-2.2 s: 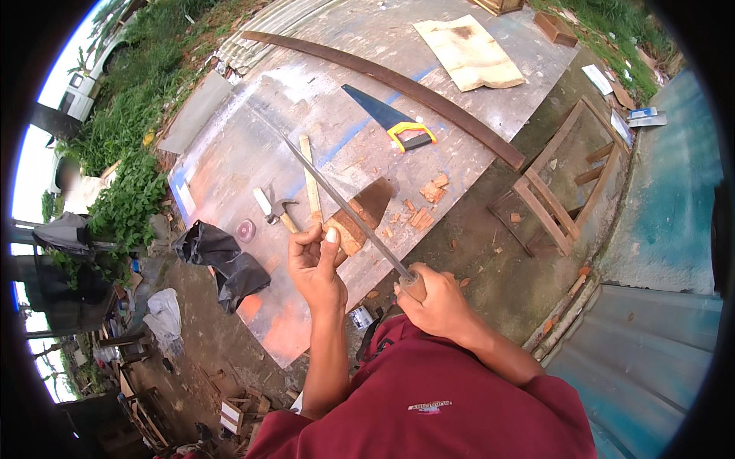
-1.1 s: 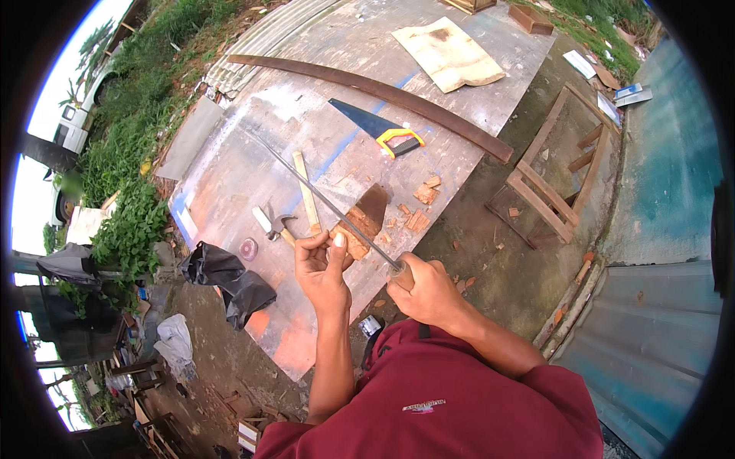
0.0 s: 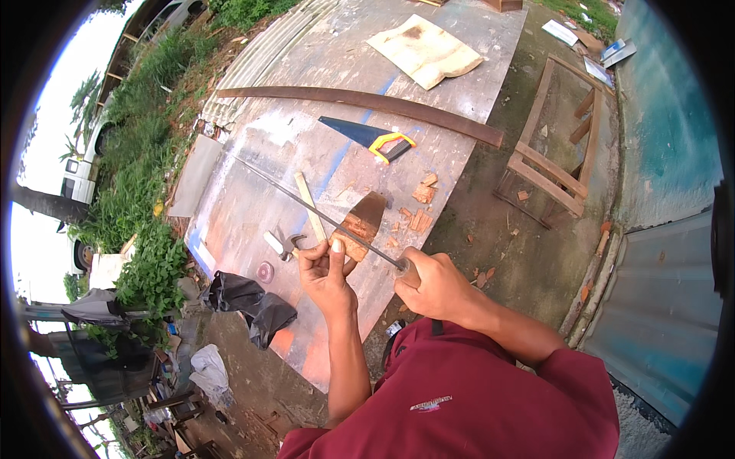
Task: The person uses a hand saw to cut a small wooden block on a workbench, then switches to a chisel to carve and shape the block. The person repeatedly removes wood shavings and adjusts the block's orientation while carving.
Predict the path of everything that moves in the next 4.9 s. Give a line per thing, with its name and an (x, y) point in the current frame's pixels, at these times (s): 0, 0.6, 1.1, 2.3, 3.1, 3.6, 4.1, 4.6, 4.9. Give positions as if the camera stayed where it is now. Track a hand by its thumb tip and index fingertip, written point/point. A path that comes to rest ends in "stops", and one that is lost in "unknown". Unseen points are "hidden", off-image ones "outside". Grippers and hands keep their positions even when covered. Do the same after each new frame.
long machete with wooden handle: (327, 220) (355, 229) (336, 219) (344, 249) (337, 185) (406, 158) (423, 171) (431, 162) (401, 134)
brown wooden block with notched end: (359, 226) (369, 226) (364, 234) (353, 242) (341, 242) (316, 216) (315, 191) (340, 156) (334, 162)
left hand: (336, 246)/(326, 252) (340, 250)/(329, 256) (335, 257)/(326, 264) (328, 269)/(317, 276) (323, 262)/(310, 245) (237, 230)/(260, 207) (228, 184)/(266, 159) (303, 132)/(319, 109) (305, 148)/(297, 125)
right hand: (398, 282)/(408, 267) (412, 275)/(420, 263) (402, 285)/(409, 276) (390, 302)/(398, 290) (346, 237)/(354, 241) (401, 178)/(404, 187) (421, 184)/(426, 196) (431, 176)/(432, 188) (413, 169)/(411, 183)

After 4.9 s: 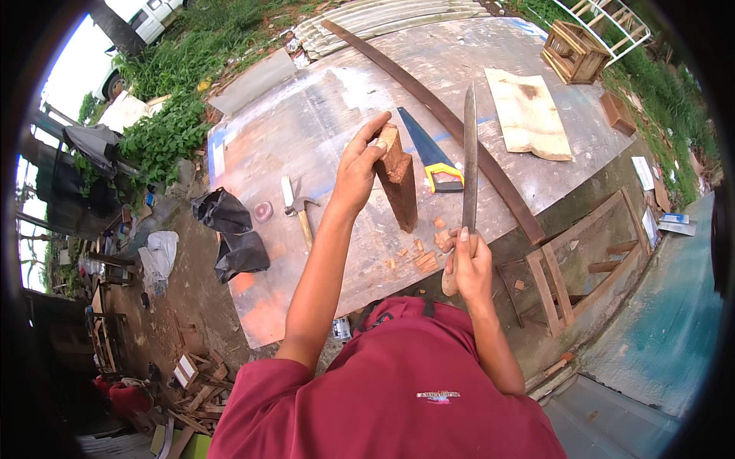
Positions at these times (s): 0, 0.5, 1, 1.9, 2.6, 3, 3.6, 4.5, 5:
long machete with wooden handle: (470, 193) (344, 242) (307, 255) (359, 245) (345, 240) (331, 243) (353, 244) (360, 241) (366, 244)
brown wooden block with notched end: (397, 178) (366, 256) (349, 269) (362, 243) (375, 236) (376, 230) (377, 234) (378, 235) (383, 237)
left hand: (380, 147)/(387, 118) (346, 288)/(332, 256) (318, 299)/(311, 280) (332, 270)/(329, 253) (344, 265)/(340, 248) (343, 261)/(341, 245) (340, 262)/(343, 248) (342, 267)/(345, 252) (349, 269)/(346, 251)
right hand: (458, 231)/(448, 238) (370, 309)/(383, 304) (361, 334)/(372, 325) (391, 310)/(401, 302) (391, 303)/(402, 294) (386, 308)/(400, 293) (395, 305)/(409, 293) (396, 302)/(410, 291) (401, 304)/(413, 301)

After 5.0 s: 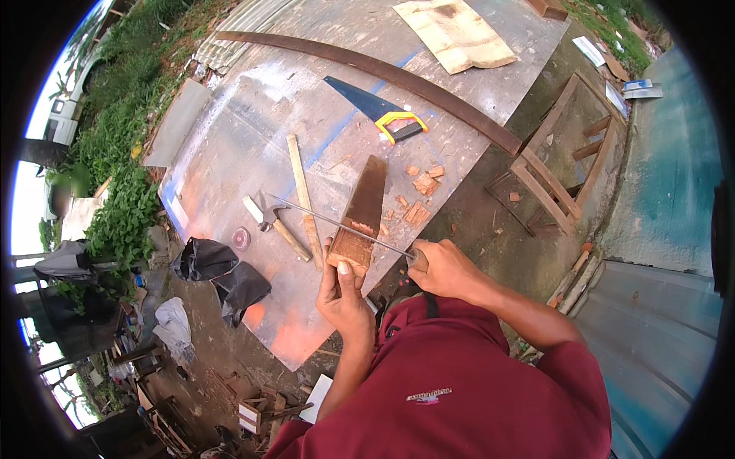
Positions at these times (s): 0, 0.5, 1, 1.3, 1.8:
long machete with wooden handle: (348, 228) (336, 156) (368, 113) (391, 55) (354, 179)
brown wooden block with notched end: (361, 215) (360, 209) (372, 181) (361, 143) (364, 150)
left hand: (341, 263)/(331, 245) (344, 248)/(327, 226) (394, 194)/(355, 154) (383, 162)/(361, 130) (394, 156)/(372, 130)
right hand: (409, 272)/(420, 264) (364, 225)/(376, 212) (379, 171)/(387, 178) (411, 134)/(420, 134) (428, 142)/(425, 121)

